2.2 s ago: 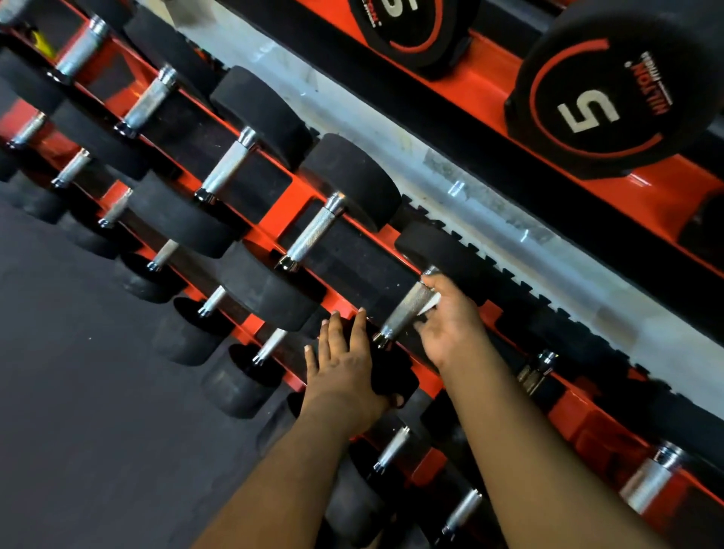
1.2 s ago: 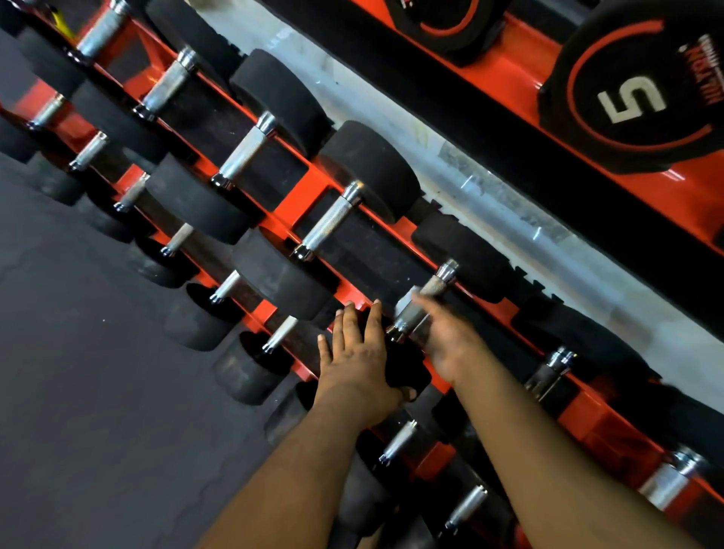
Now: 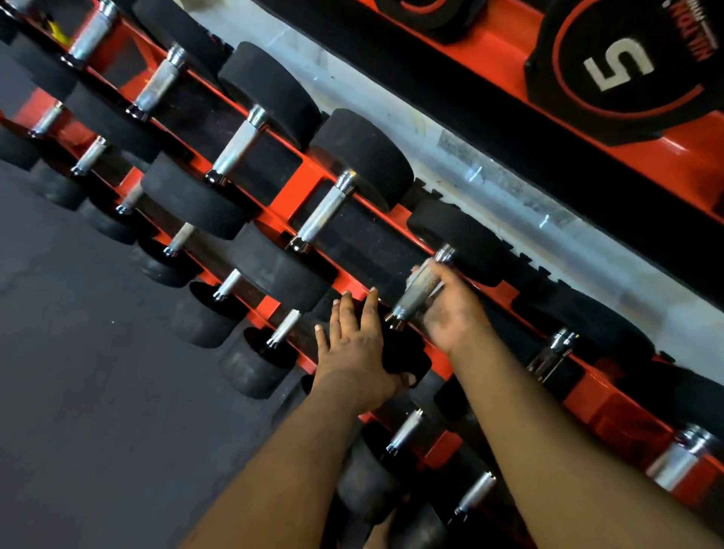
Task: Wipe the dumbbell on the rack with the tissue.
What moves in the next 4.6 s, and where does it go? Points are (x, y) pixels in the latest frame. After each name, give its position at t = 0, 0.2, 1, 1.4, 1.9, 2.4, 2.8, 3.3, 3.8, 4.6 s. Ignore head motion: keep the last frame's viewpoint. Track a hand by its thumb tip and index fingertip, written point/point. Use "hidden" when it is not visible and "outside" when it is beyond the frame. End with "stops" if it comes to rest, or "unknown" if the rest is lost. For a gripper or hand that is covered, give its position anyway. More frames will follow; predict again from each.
white folded tissue: (421, 283) (401, 301) (397, 306) (406, 294) (297, 223) (313, 205) (323, 199) (323, 199) (327, 194) (313, 230)
left hand: (413, 377)/(370, 282) (413, 376)/(370, 281) (411, 376)/(369, 281) (406, 366)/(347, 280) (308, 285)/(243, 211) (304, 289)/(247, 213) (306, 289)/(246, 211) (300, 291)/(247, 210) stops
right hand: (425, 263)/(418, 267) (399, 289)/(394, 301) (417, 348)/(387, 313) (424, 305)/(405, 277) (315, 246)/(295, 234) (338, 235)/(310, 203) (336, 240)/(315, 201) (340, 235)/(319, 198) (341, 239)/(320, 195) (325, 258)/(302, 248)

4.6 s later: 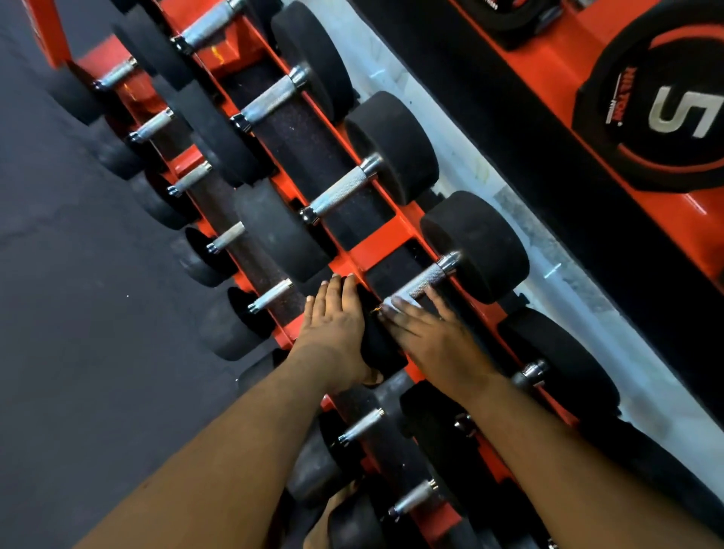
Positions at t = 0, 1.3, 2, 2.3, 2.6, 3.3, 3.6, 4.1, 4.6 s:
white folded tissue: (400, 303) (429, 271) (409, 282) (394, 300) (405, 317) (412, 278) (416, 274) (434, 261) (401, 317)
right hand: (407, 339)/(384, 318) (437, 258)/(428, 258) (414, 275)/(401, 277) (395, 291)/(391, 293) (400, 316)/(402, 309) (428, 318)/(408, 276) (424, 312)/(412, 273) (428, 301)/(426, 263) (410, 349)/(389, 324)

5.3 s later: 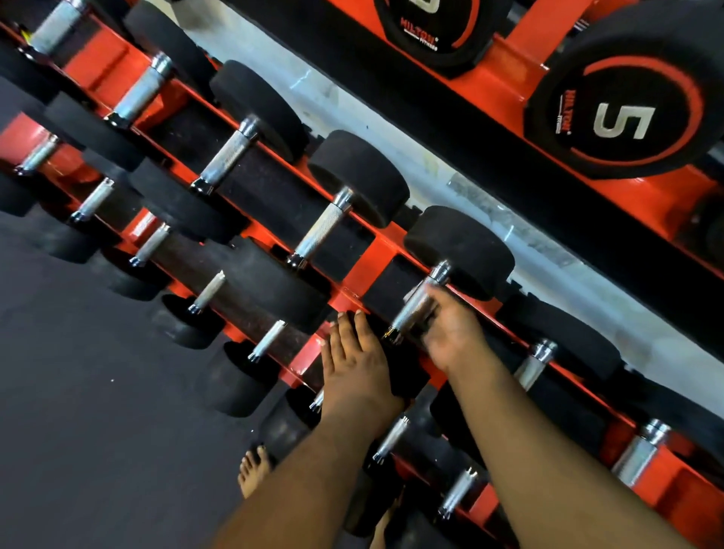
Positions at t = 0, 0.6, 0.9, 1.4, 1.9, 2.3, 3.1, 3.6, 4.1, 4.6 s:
white folded tissue: (416, 295) (422, 320) (413, 330) (297, 227) (300, 240) (301, 241) hidden hidden hidden (346, 253)
left hand: (416, 389)/(351, 308) (413, 391)/(352, 307) (402, 373)/(339, 293) (309, 291)/(244, 225) (310, 302)/(243, 226) stops
right hand: (421, 286)/(412, 290) (409, 313)/(405, 310) (415, 333)/(409, 317) (311, 247)/(292, 228) (327, 276)/(298, 239) (325, 275)/(299, 244) (309, 263)/(291, 249) (309, 256)/(298, 250) (336, 223)/(325, 216) (356, 263)/(341, 246)

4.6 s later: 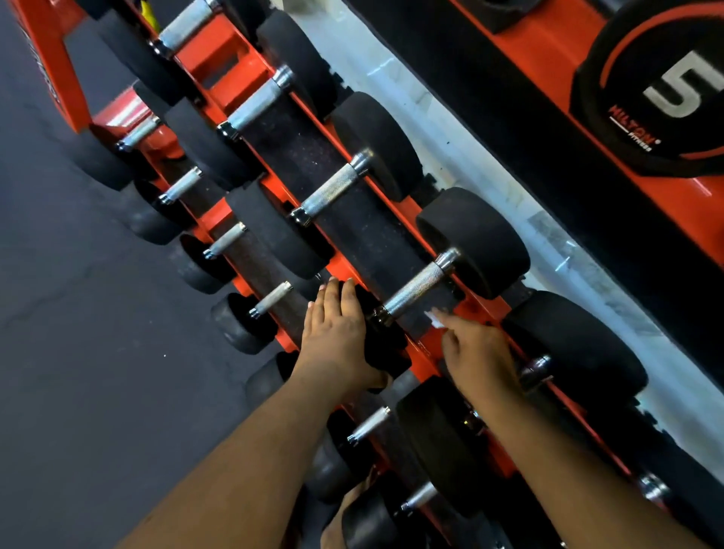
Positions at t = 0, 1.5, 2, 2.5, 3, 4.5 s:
white folded tissue: (436, 318) (409, 286) (410, 316) (438, 288) (398, 295) hidden
right hand: (446, 333)/(432, 309) (415, 273)/(405, 278) (391, 307)/(390, 308) (432, 269)/(429, 265) (400, 290)/(394, 294) (413, 304)/(409, 265)

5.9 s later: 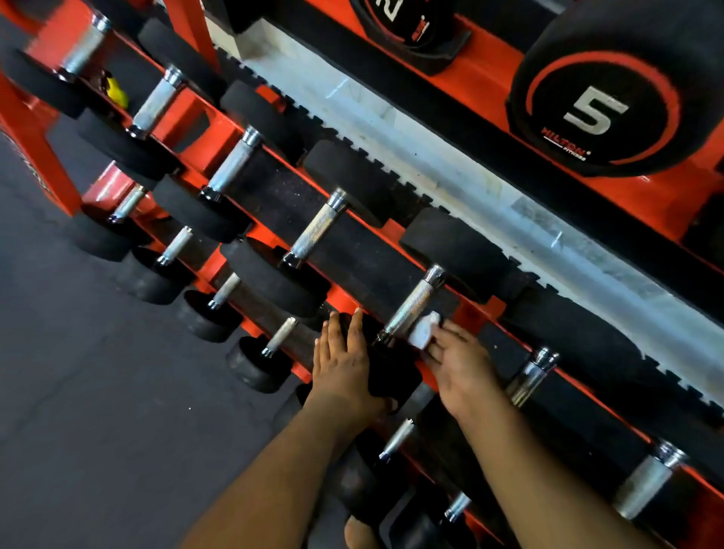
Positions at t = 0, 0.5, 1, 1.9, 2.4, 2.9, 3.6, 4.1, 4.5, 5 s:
white folded tissue: (423, 331) (411, 329) (386, 305) (298, 242) (296, 246) (303, 243) (298, 239) (346, 253) (313, 212) (335, 228)
left hand: (396, 398)/(352, 303) (396, 396)/(352, 303) (339, 341)/(291, 268) (301, 298)/(254, 226) (298, 298)/(259, 227) (300, 301)/(257, 227) stops
right hand: (426, 329)/(423, 314) (390, 331)/(388, 328) (391, 308)/(383, 292) (320, 281)/(292, 246) (305, 273)/(288, 249) (317, 278)/(299, 248) (310, 249)/(299, 238) (348, 253)/(343, 240) (320, 201)/(309, 203) (335, 208)/(326, 210)

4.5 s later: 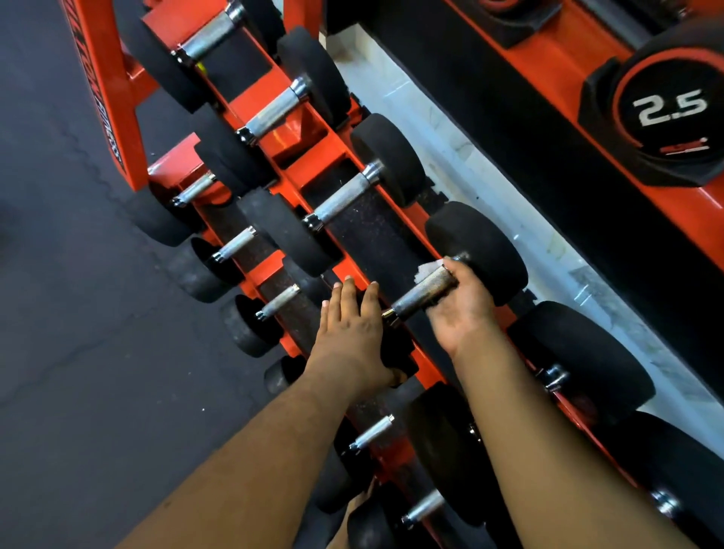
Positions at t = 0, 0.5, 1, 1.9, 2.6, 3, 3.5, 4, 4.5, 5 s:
white folded tissue: (431, 274) (446, 294) (408, 294) (451, 288) (447, 289) (434, 305) (426, 320) (434, 272) (387, 307) (404, 317)
right hand: (441, 264)/(430, 265) (454, 275)/(438, 271) (422, 280)/(408, 287) (448, 262)/(443, 259) (441, 261)/(434, 262) (427, 275)/(417, 281) (426, 320)/(417, 302) (447, 306)/(435, 264) (404, 334)/(390, 305) (420, 345)/(400, 318)

